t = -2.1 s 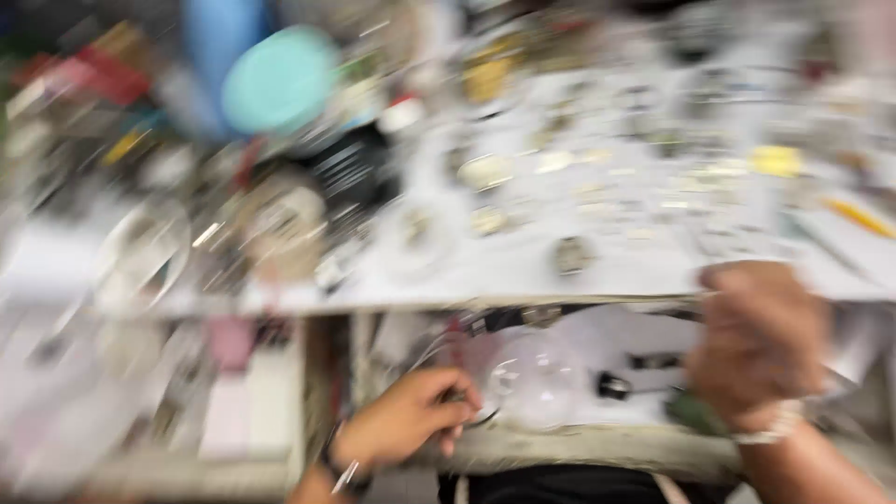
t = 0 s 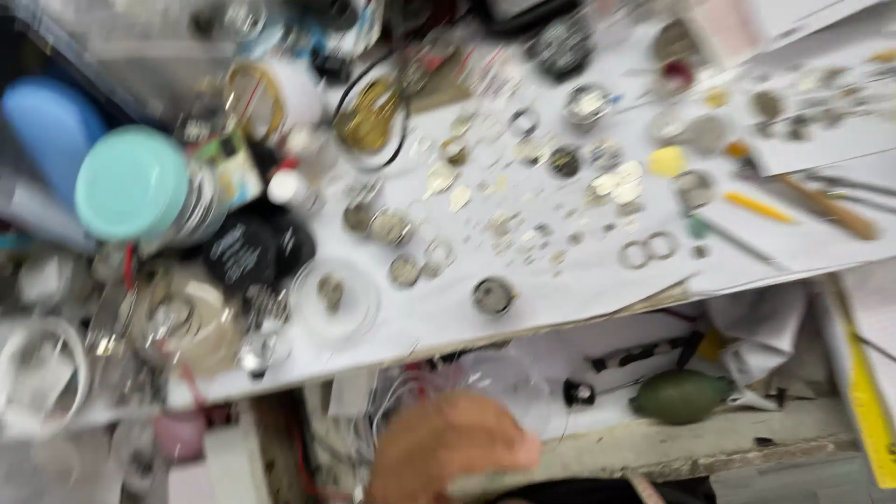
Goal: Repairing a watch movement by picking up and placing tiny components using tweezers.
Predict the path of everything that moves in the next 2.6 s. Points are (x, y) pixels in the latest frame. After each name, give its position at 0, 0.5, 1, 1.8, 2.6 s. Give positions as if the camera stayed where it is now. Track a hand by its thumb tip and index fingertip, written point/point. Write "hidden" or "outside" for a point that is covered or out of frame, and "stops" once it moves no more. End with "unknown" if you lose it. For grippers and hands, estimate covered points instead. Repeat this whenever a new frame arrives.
steel tweezers: hidden (715, 323) (619, 314) (717, 284) (690, 276)
left hand: (534, 503)/(505, 439) (515, 310)/(478, 274) (514, 303)/(473, 277) (519, 308)/(480, 284) (517, 309)/(477, 286)

